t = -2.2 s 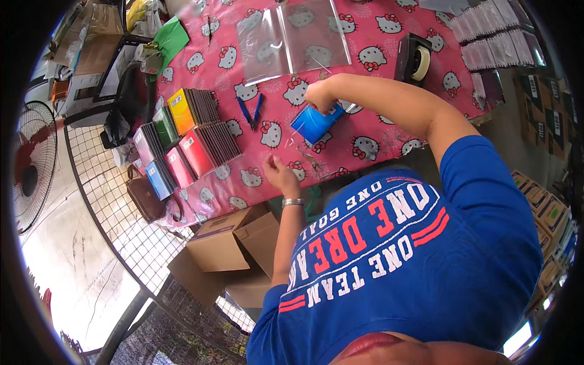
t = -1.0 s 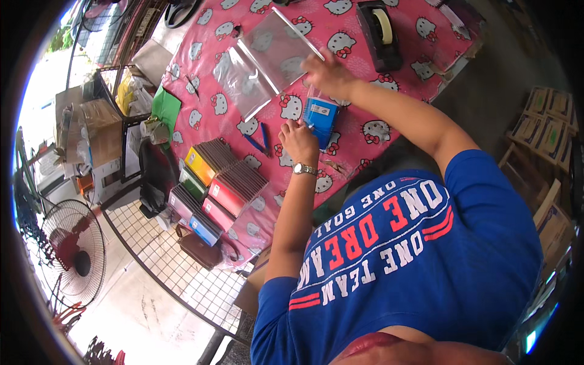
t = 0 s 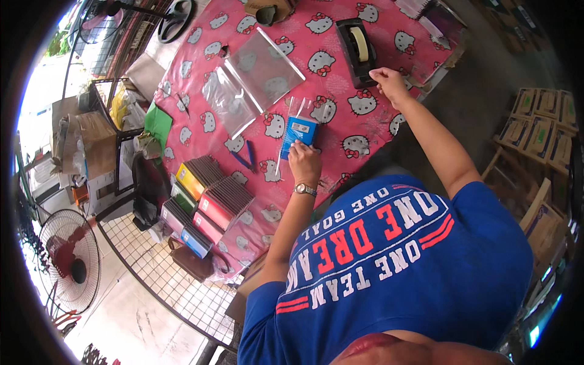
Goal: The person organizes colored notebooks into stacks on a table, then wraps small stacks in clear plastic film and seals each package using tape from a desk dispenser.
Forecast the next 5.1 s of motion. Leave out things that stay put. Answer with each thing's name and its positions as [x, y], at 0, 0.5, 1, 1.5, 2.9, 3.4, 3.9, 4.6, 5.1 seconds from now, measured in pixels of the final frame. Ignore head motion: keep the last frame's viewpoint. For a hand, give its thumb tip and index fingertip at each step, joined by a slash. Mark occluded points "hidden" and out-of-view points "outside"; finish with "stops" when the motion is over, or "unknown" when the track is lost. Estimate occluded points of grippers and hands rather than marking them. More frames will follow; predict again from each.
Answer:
clear plastic wrapping sheet: [304, 111] [303, 111] [297, 124] [295, 137] [300, 132] [299, 137] [303, 140] [304, 131] [306, 141]
left hand: [309, 148]/[298, 141] [312, 153]/[296, 140] [313, 154]/[299, 142] [314, 154]/[302, 143] [289, 143]/[297, 129] [292, 138]/[296, 133] [299, 156]/[299, 140] [298, 143]/[292, 138] [302, 144]/[301, 132]
right hand: [371, 72]/[372, 73] [371, 71]/[370, 74] [301, 131]/[303, 130] [311, 138]/[305, 129] [314, 136]/[301, 126] [306, 132]/[305, 125] [316, 153]/[305, 137] [371, 72]/[371, 75] [320, 114]/[322, 113]

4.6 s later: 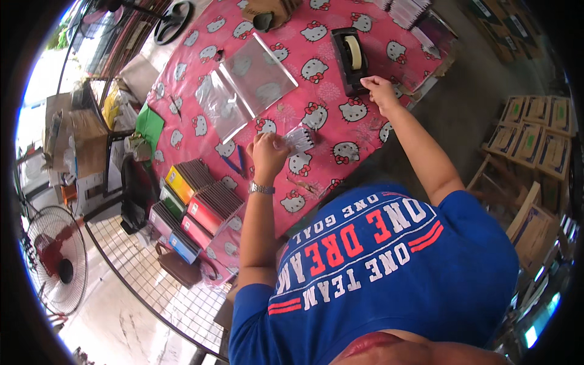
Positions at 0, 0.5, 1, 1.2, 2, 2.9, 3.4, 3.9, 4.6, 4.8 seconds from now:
stack of spiral notebooks with blue top cover: [298, 140] [300, 148] [299, 148] [288, 154] [289, 161] [293, 163] [290, 161] [293, 156] stops
clear plastic wrapping sheet: [296, 135] [298, 145] [299, 146] [286, 153] [288, 156] [290, 157] [290, 159] [291, 154] stops
left hand: [290, 148]/[284, 142] [294, 148]/[293, 136] [286, 159]/[279, 152] [316, 172]/[322, 168] [266, 164]/[271, 149] [284, 162]/[285, 153] [290, 171]/[289, 167] [290, 166]/[281, 157] [284, 155]/[284, 149] [284, 155]/[285, 150]
right hand: [364, 80]/[364, 82] [312, 119]/[315, 118] [291, 145]/[290, 124] [294, 163]/[274, 141] [306, 154]/[295, 142] [300, 161]/[293, 156] [300, 171]/[302, 164] [353, 84]/[354, 84] [293, 136]/[301, 130] [291, 155]/[291, 133]

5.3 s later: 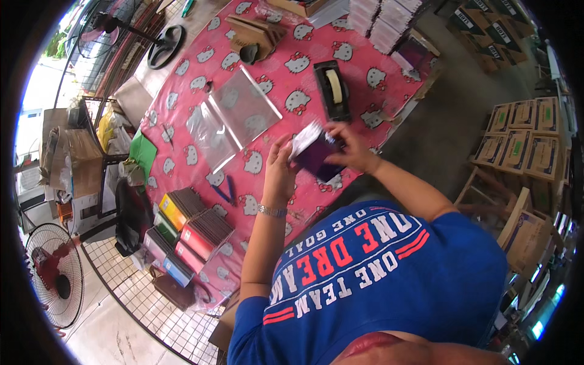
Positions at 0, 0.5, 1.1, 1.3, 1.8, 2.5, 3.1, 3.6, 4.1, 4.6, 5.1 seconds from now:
stack of spiral notebooks with blue top cover: [318, 151] [418, 50] [409, 56] stops
clear plastic wrapping sheet: [315, 146] [416, 52] hidden hidden hidden hidden hidden hidden hidden hidden hidden
stack of assorted spiral notebooks: hidden hidden hidden hidden hidden hidden [205, 267] [221, 272] [224, 274] [224, 290] [230, 289]
green spiral notebook: [164, 225] [164, 225] [164, 225] [164, 225] [167, 226] [141, 240] [206, 272] hidden hidden hidden hidden
yellow spiral notebook: [172, 212] [172, 212] [172, 212] [172, 212] [172, 212] [172, 212] [174, 207] [221, 275] [215, 287] [217, 303] [222, 305]
red spiral notebook: [196, 242] [196, 242] [196, 242] [196, 242] [196, 242] [196, 242] [196, 242] [199, 233] [222, 275] [229, 288] [213, 291]
pink spiral notebook: [189, 257] [189, 257] [189, 257] [189, 257] [189, 257] [189, 257] [189, 257] [189, 257] [189, 257] [203, 295] [234, 291]
left hand: [286, 147]/[290, 139] [273, 172]/[278, 167] [157, 263]/[156, 261] [156, 251]/[154, 252] [162, 242]/[157, 243] [151, 254]/[146, 248] [205, 278]/[201, 269] [217, 279]/[215, 270] [217, 290]/[217, 276] [218, 311]/[213, 289] [225, 297]/[223, 287]
right hand: [331, 158]/[331, 129] [421, 49]/[422, 58] [219, 187]/[215, 184] [170, 225]/[171, 219] [166, 222]/[167, 208] [148, 249]/[147, 233] [177, 203]/[178, 189] [195, 230]/[184, 215] [194, 278]/[184, 273] [184, 292]/[173, 282] [171, 262]/[165, 248]

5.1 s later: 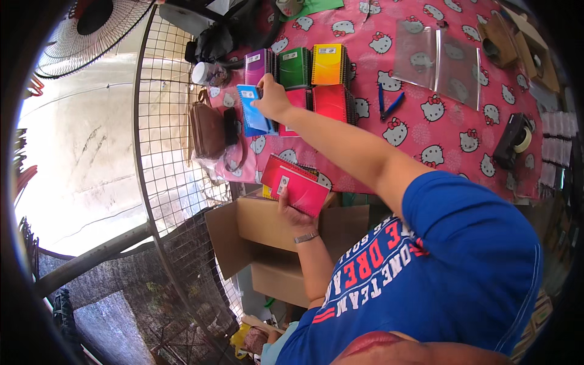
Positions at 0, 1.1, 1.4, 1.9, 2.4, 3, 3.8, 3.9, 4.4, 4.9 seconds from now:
stack of assorted spiral notebooks: [294, 185] [421, 146] [418, 146] [490, 147] [491, 152] [466, 134] [452, 134] [448, 131] [449, 136] [454, 136]
clear plastic wrapping sheet: hidden [463, 72] [463, 72] [465, 69] [450, 68] [443, 143] [448, 145] [445, 138] [452, 134] [451, 111]
left hand: [282, 188]/[286, 175] [424, 155]/[419, 127] [419, 156]/[410, 132] [462, 108]/[463, 96] [429, 51]/[433, 57] [425, 196]/[431, 177] [435, 160]/[437, 155] [431, 145]/[431, 142] [439, 136]/[437, 130] [443, 135]/[443, 84]
right hand: [258, 99]/[267, 80] [422, 154]/[434, 129] [427, 160]/[440, 120] [482, 156]/[499, 145] [484, 160]/[501, 151] [483, 129]/[474, 136] [458, 127]/[470, 123] [454, 136]/[462, 120] [452, 124]/[451, 121] [441, 98]/[441, 95]

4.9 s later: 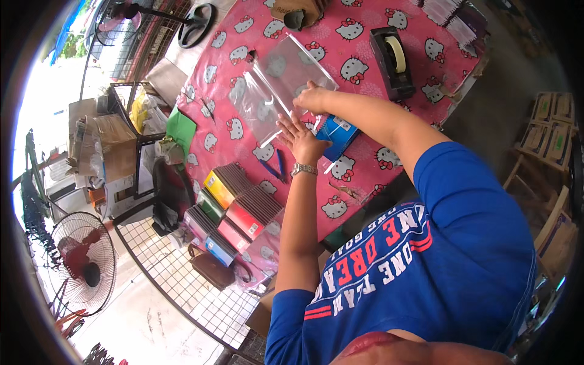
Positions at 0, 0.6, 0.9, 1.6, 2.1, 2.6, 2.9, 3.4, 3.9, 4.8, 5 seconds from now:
stack of assorted spiral notebooks: [337, 136] [333, 134] [332, 130] [328, 132] [326, 138] [325, 140] [325, 145] [328, 148] [332, 144] stops
clear plastic wrapping sheet: [317, 120] [337, 117] [343, 112] [335, 109] [337, 118] [329, 125] [322, 142] [329, 145] [327, 136] [332, 143] [330, 141]
left hand: [330, 145]/[286, 116] [324, 148]/[315, 141] [324, 144]/[324, 146] [340, 150]/[326, 142] [327, 161]/[320, 147] [329, 164]/[326, 153] [331, 163]/[329, 153] [343, 163]/[328, 147] [313, 156]/[313, 133] [323, 159]/[324, 146] [329, 165]/[329, 151]
right hand: [306, 115]/[304, 112] [344, 115]/[339, 112] [343, 174]/[334, 151] [404, 77]/[409, 77] [399, 84]/[399, 87] [341, 144]/[345, 142] [338, 149]/[336, 139] [330, 140]/[327, 129] [349, 136]/[334, 124] [349, 153]/[337, 142] [347, 160]/[342, 150]

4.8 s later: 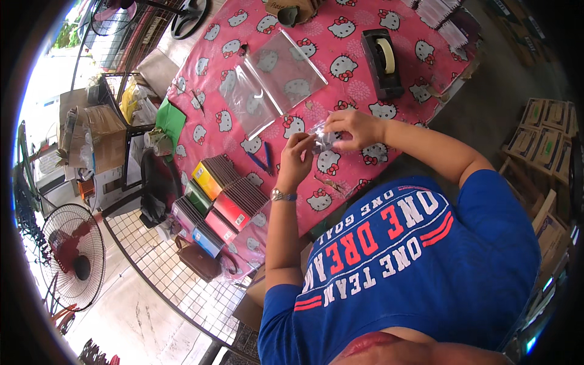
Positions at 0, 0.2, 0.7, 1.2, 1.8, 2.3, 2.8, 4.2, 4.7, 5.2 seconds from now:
stack of assorted spiral notebooks: [326, 137] [324, 136] [322, 131] [318, 137] [321, 139] [305, 145] [315, 140] [319, 144] [305, 135] [316, 136]
clear plastic wrapping sheet: [323, 133] [321, 131] [319, 129] [316, 135] [319, 137] [291, 147] [307, 132] [316, 140] [304, 133] [314, 135]
left hand: [312, 149]/[315, 136] [318, 155]/[319, 142] [316, 140]/[309, 137] [305, 139]/[311, 126] [312, 130]/[303, 112] [315, 167]/[308, 150] [300, 137]/[297, 130] [313, 154]/[315, 141] [311, 141]/[302, 138] [305, 139]/[307, 125]
right hand: [339, 144]/[328, 133] [336, 152]/[332, 141] [345, 106]/[347, 102] [400, 99]/[399, 100] [324, 130]/[334, 114] [323, 154]/[299, 125] [320, 134]/[311, 111] [330, 151]/[327, 142] [312, 130]/[319, 127] [395, 83]/[395, 85]

